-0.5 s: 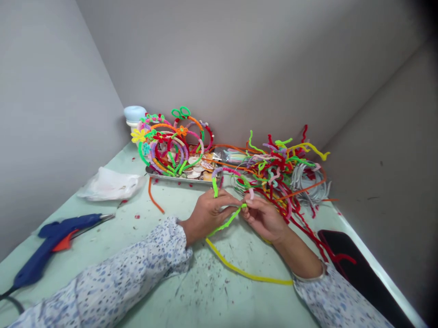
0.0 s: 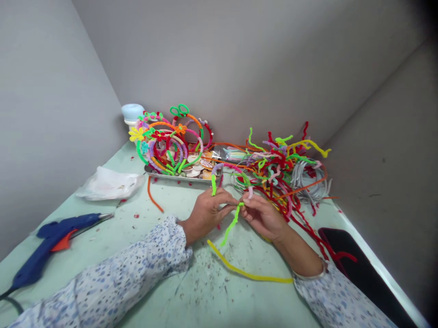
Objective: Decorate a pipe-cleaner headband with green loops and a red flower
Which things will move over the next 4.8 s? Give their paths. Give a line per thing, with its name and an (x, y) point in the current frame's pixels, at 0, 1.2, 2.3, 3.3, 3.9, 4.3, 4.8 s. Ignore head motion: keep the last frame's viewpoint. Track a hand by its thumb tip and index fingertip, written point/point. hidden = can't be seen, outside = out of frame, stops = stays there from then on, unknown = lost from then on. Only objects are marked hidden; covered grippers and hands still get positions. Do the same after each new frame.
multicolored pipe-cleaner headband: (233, 168) (236, 160) (238, 158) (240, 156) (241, 157) (242, 156) (240, 160)
lime green pipe cleaner: (232, 224) (230, 188) (231, 189) (230, 194) (236, 200) (236, 201) (235, 203)
left hand: (238, 208)/(239, 205) (234, 202)/(232, 205) (230, 199)/(229, 194) (231, 199)/(234, 199) (232, 199)/(233, 196) (233, 200)/(234, 200) (224, 194)/(234, 188)

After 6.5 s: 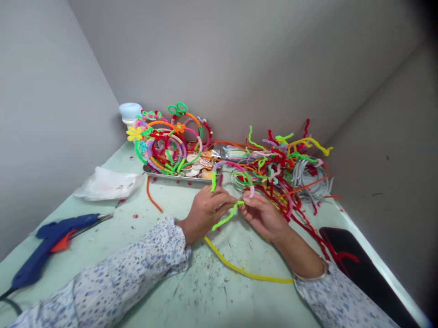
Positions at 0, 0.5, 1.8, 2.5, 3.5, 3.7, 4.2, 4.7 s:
multicolored pipe-cleaner headband: (233, 165) (235, 160) (236, 158) (236, 160) (238, 159) (239, 157) stops
lime green pipe cleaner: (228, 217) (232, 197) (231, 190) (231, 189) (228, 189) (235, 201) stops

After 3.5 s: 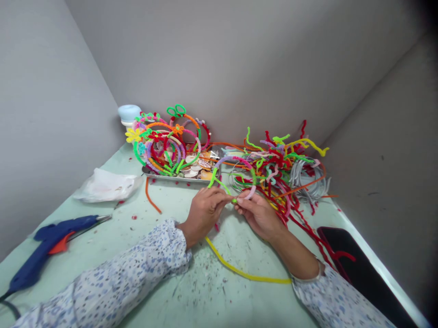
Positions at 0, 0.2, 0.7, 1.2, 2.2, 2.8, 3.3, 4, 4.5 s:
lime green pipe cleaner: (226, 190) (233, 201) (233, 199) (233, 199) (229, 203) (230, 215) (234, 202) (235, 199) (232, 191)
left hand: (229, 201)/(234, 199) (229, 200)/(232, 199) (229, 200)/(231, 199) (230, 200)/(231, 200) (225, 200)/(234, 196) (231, 203)/(234, 200) (229, 203)/(232, 203) (230, 202)/(231, 200) (229, 203)/(227, 205)

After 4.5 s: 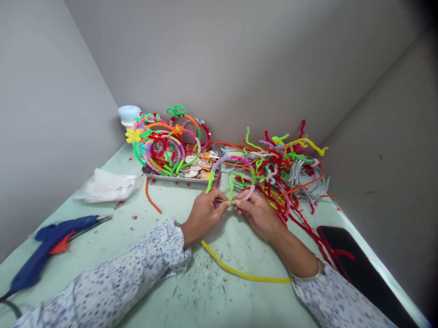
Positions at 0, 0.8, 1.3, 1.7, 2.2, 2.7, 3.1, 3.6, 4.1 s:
lime green pipe cleaner: (231, 190) (227, 191) (228, 190) (228, 191) (232, 189) (231, 192) (231, 193) (233, 200) (234, 199)
left hand: (229, 203)/(227, 205) (226, 201)/(223, 205) (227, 198)/(225, 204) (227, 198)/(226, 203) (227, 201)/(233, 198) stops

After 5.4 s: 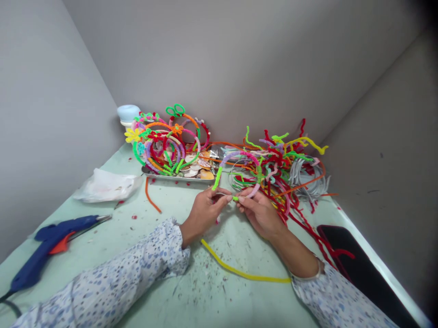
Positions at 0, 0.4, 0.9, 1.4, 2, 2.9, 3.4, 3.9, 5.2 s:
lime green pipe cleaner: (235, 199) (231, 207) (229, 209) (230, 211) (229, 210) (235, 206) (236, 202) (238, 200) (232, 194)
left hand: (231, 196)/(231, 196) (230, 195)/(231, 201) (229, 197)/(230, 203) (230, 198)/(228, 206) (229, 199)/(225, 208) (228, 203)/(231, 200) (229, 201)/(228, 200) (230, 201)/(228, 199) (229, 198)/(227, 195)

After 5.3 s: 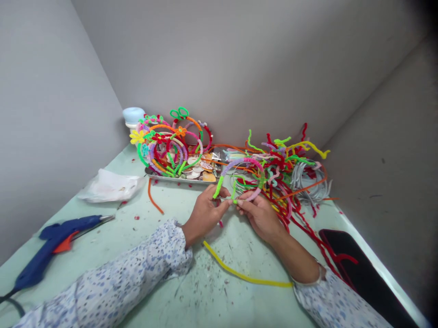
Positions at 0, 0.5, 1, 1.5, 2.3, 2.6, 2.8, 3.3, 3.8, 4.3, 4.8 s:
lime green pipe cleaner: (234, 196) (236, 201) (235, 201) (236, 201) (236, 201) (236, 201) (235, 202) (232, 203) (227, 206) stops
left hand: (231, 201)/(230, 196) (231, 202)/(236, 199) (229, 201)/(233, 200) (232, 201)/(231, 199) (232, 201)/(231, 200) (232, 201)/(231, 204) (232, 201)/(231, 204) (228, 202)/(228, 207) stops

